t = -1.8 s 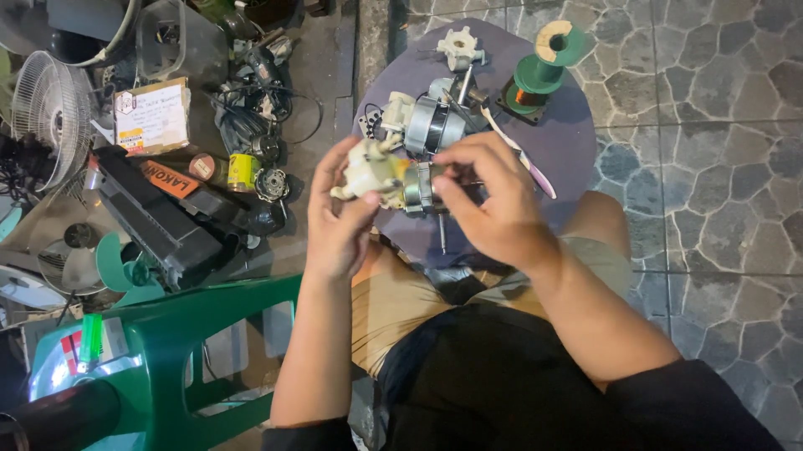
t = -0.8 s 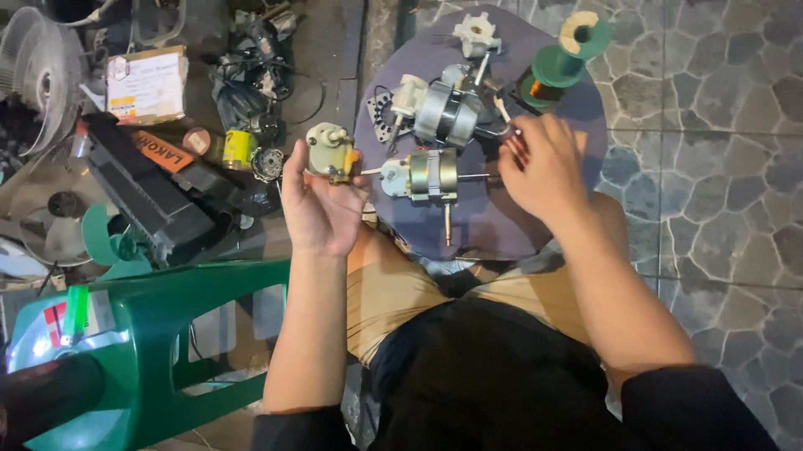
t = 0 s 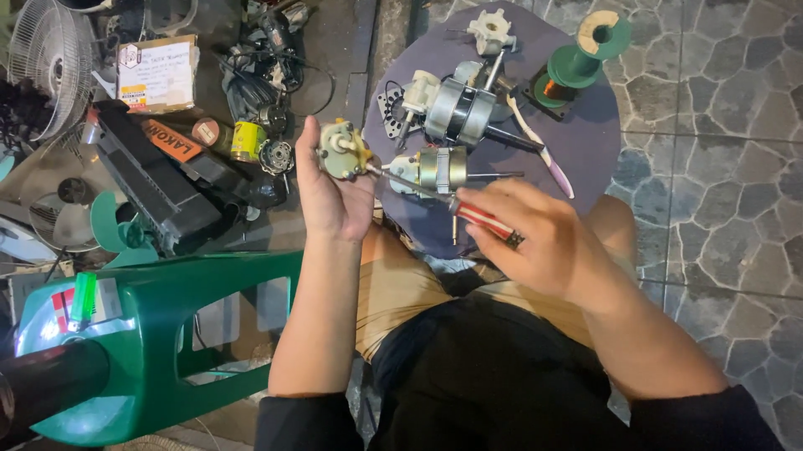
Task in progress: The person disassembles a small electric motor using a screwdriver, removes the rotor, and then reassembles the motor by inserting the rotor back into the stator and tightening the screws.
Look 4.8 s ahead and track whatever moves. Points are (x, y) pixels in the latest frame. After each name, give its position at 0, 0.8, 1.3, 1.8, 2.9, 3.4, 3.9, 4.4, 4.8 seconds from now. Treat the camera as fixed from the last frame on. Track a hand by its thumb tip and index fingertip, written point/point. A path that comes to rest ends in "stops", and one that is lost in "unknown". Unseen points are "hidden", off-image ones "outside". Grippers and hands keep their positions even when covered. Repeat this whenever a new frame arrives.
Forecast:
cream plastic gearbox: (341, 149) (347, 150) (344, 145) (343, 147) (342, 146) (342, 149) (334, 152) (354, 166) (358, 165)
red-handled screwdriver: (457, 205) (455, 208) (448, 207) (447, 208) (452, 210) (452, 212) (475, 204) (458, 196) (458, 194)
left hand: (304, 121)/(333, 125) (315, 117)/(334, 135) (304, 120)/(322, 150) (302, 121)/(313, 141) (303, 125)/(315, 143) (300, 126)/(312, 144) (283, 124)/(317, 139) (329, 135)/(321, 140) (333, 135)/(324, 146)
right hand: (470, 228)/(458, 198) (465, 230)/(456, 198) (463, 225)/(444, 194) (461, 221)/(445, 201) (455, 233)/(461, 194) (456, 230)/(459, 197) (460, 219)/(469, 181) (466, 207)/(461, 185) (464, 205)/(459, 183)

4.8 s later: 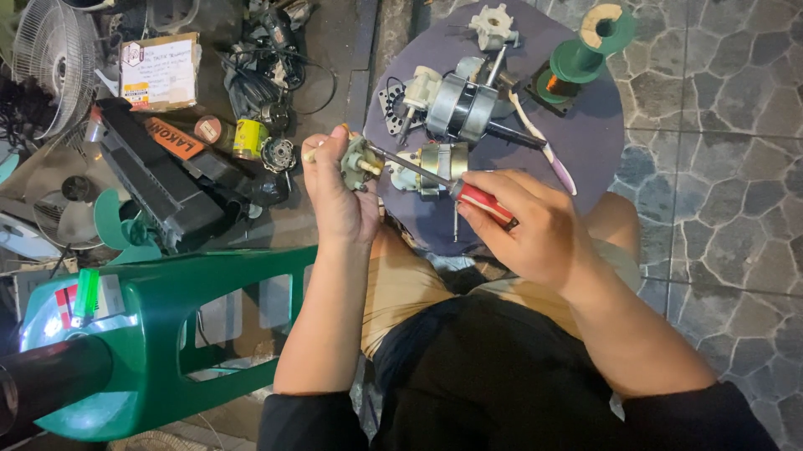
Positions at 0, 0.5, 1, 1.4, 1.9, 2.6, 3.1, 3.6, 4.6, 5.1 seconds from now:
cream plastic gearbox: (358, 163) (348, 159) (347, 161) (346, 163) (346, 164) (336, 155) (365, 148) (383, 154) (492, 162) (492, 156)
red-handled screwdriver: (457, 189) (460, 196) (463, 199) (463, 198) (463, 197) (535, 145) (504, 137) (508, 136) (522, 148) (537, 137)
left hand: (332, 133)/(324, 143) (344, 135)/(319, 152) (353, 141)/(324, 157) (354, 143)/(325, 157) (361, 144)/(328, 158) (305, 136)/(308, 137) (338, 150)/(341, 131) (411, 176)/(352, 137) (507, 180)/(509, 140) (464, 161)/(457, 130)
right hand: (464, 202)/(459, 179) (465, 212)/(476, 184) (461, 216)/(478, 197) (460, 214)/(476, 195) (463, 210)/(469, 192) (523, 164)/(531, 136) (498, 145)/(504, 124) (502, 145)/(510, 120) (520, 168)/(521, 139) (533, 156)/(540, 138)

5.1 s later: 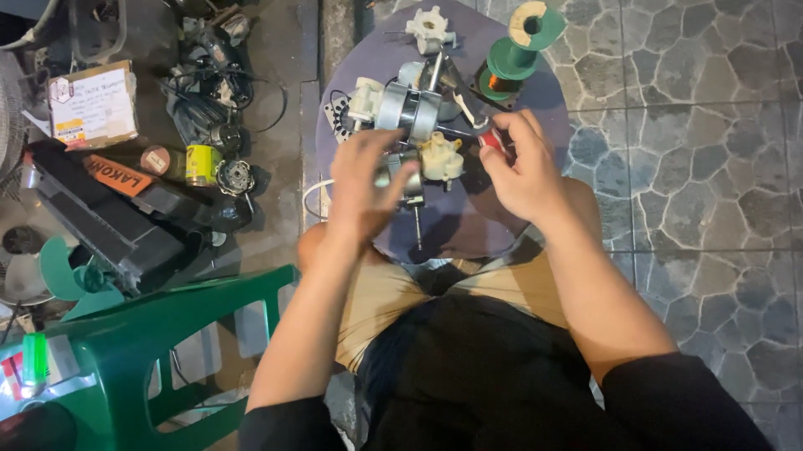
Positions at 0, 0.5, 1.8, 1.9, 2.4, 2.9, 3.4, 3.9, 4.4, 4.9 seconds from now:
red-handled screwdriver: (484, 132) (461, 145) (492, 131) (495, 129) (496, 134) (492, 139) (499, 148) (505, 149) (503, 148) (484, 145)
brass-colored motor: (404, 178) (402, 173) (409, 173) (413, 164) stops
small round gray metal part: (413, 74) (413, 74) (413, 74) (413, 74) (413, 74) (413, 74) (420, 75) (416, 56) (407, 24) (366, 15)
left hand: (416, 162)/(406, 132) (396, 203)/(366, 154) (373, 162)/(356, 144) (365, 133)/(346, 115) (368, 136)/(360, 111) (357, 105)/(353, 100) (416, 74)/(418, 60) (417, 59)/(407, 43) (402, 33)/(393, 8) (356, 22)/(344, 11)
right hand: (483, 150)/(487, 132) (455, 169)/(470, 128) (481, 147)/(498, 126) (483, 145)/(502, 126) (482, 147)/(498, 131) (482, 153)/(494, 133) (487, 159)/(503, 143) (491, 161)/(507, 144) (494, 167)/(509, 145) (473, 161)/(489, 137)

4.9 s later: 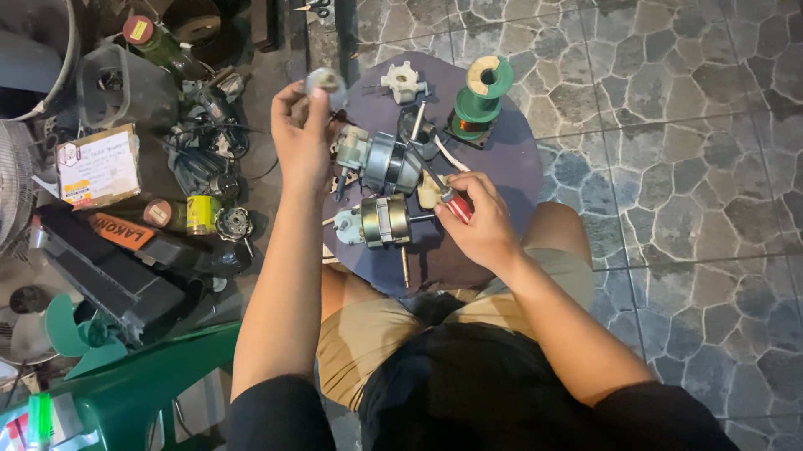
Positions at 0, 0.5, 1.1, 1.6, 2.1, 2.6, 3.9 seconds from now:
red-handled screwdriver: (448, 194) (453, 197) (456, 198) (450, 199) (458, 205) (467, 204) (466, 182)
large silver motor: (391, 164) (391, 164) (383, 157) (383, 150) (387, 147) (374, 129) (348, 116)
small round gray metal part: (326, 89) (371, 93) (377, 115) (377, 115) (377, 115) hidden hidden
left hand: (317, 96)/(306, 86) (372, 99)/(356, 84) (389, 166)/(377, 127) (402, 184)/(373, 126) (405, 180)/(384, 128) (395, 160)/(374, 98) (343, 101)/(334, 110)
right hand: (440, 210)/(452, 188) (445, 210)/(455, 187) (445, 209)/(456, 193) (442, 212)/(453, 192) (449, 218)/(460, 199) (458, 218)/(469, 202) (475, 211)/(469, 171)

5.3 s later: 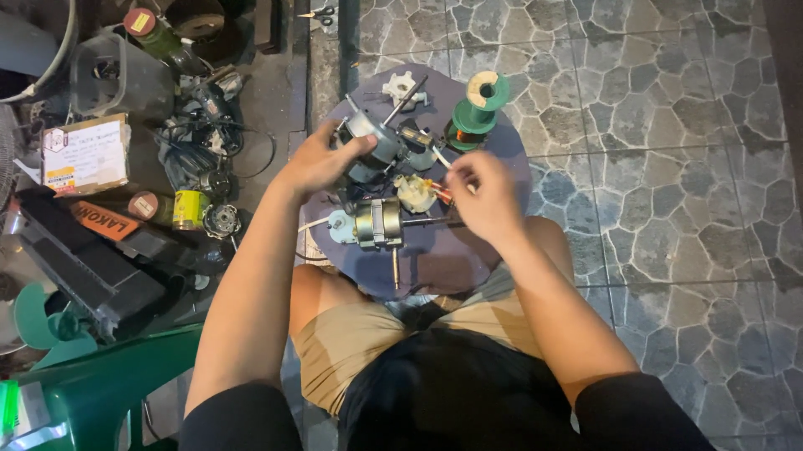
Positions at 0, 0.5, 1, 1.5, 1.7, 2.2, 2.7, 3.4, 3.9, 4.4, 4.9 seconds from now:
large silver motor: (370, 145) (377, 154) (382, 155) (383, 153) (383, 155) (386, 130) (408, 99) (393, 124) (381, 127) stops
empty green spool with tan end: (481, 103) (481, 103) (477, 108) (479, 107) (487, 108) (519, 159) (500, 208) (477, 212) (424, 173) (406, 190) (474, 137)
green spool of copper wire: (467, 134) (463, 134) (467, 135) (464, 136) (469, 138) (482, 186) (466, 224) (444, 229) (415, 231) (393, 243) (352, 215)
left hand: (369, 136)/(342, 130) (386, 166)/(357, 138) (388, 188)/(358, 136) (386, 180)/(368, 133) (386, 183)/(368, 136) (391, 161)/(372, 114) (408, 133)/(388, 80) (402, 157)/(374, 96) (407, 210)/(393, 171) (380, 221)/(382, 191) (320, 200)/(331, 174)
right hand: (450, 176)/(451, 168) (454, 124)/(501, 87) (454, 130)/(480, 103) (465, 131)/(480, 105) (471, 134)/(487, 102) (484, 186)/(503, 162) (469, 232)/(486, 203) (443, 226)/(454, 205) (407, 217)/(417, 184) (406, 213)/(406, 197) (469, 165)/(465, 133)

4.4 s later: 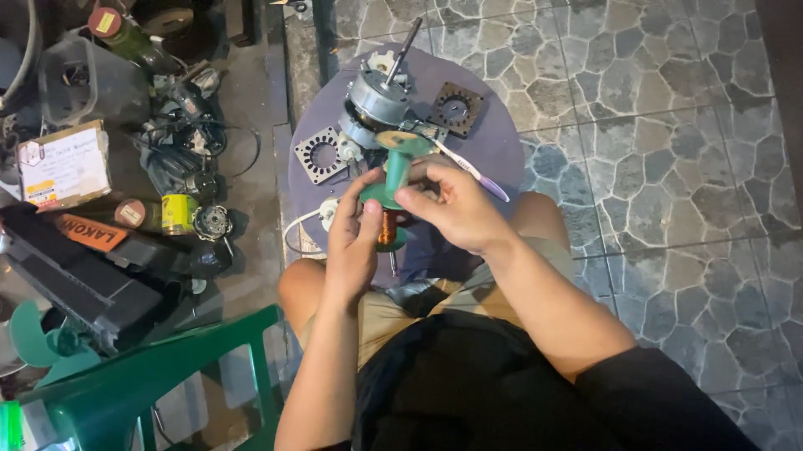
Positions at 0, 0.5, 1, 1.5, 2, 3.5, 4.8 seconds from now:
brass-colored motor: (369, 208) (369, 208) (369, 208) (369, 208) (346, 217) (370, 227) (366, 212)
empty green spool with tan end: (397, 169) (466, 107) (347, 194) (283, 197) (253, 204) (316, 196) (300, 202)
green spool of copper wire: (386, 225) (343, 199) (354, 168) (299, 172) (264, 174) (328, 171) (297, 180)
left hand: (371, 204)/(371, 172) (308, 186)/(316, 159) (379, 188)/(339, 146) (302, 186)/(284, 170) (267, 194)/(247, 177) (339, 185)/(315, 171) (319, 185)/(289, 179)
right hand: (397, 194)/(396, 178) (459, 140)/(452, 107) (368, 201)/(367, 177) (434, 214)/(428, 194) (356, 239)/(336, 201) (376, 256)/(384, 256) (361, 176)/(376, 179)

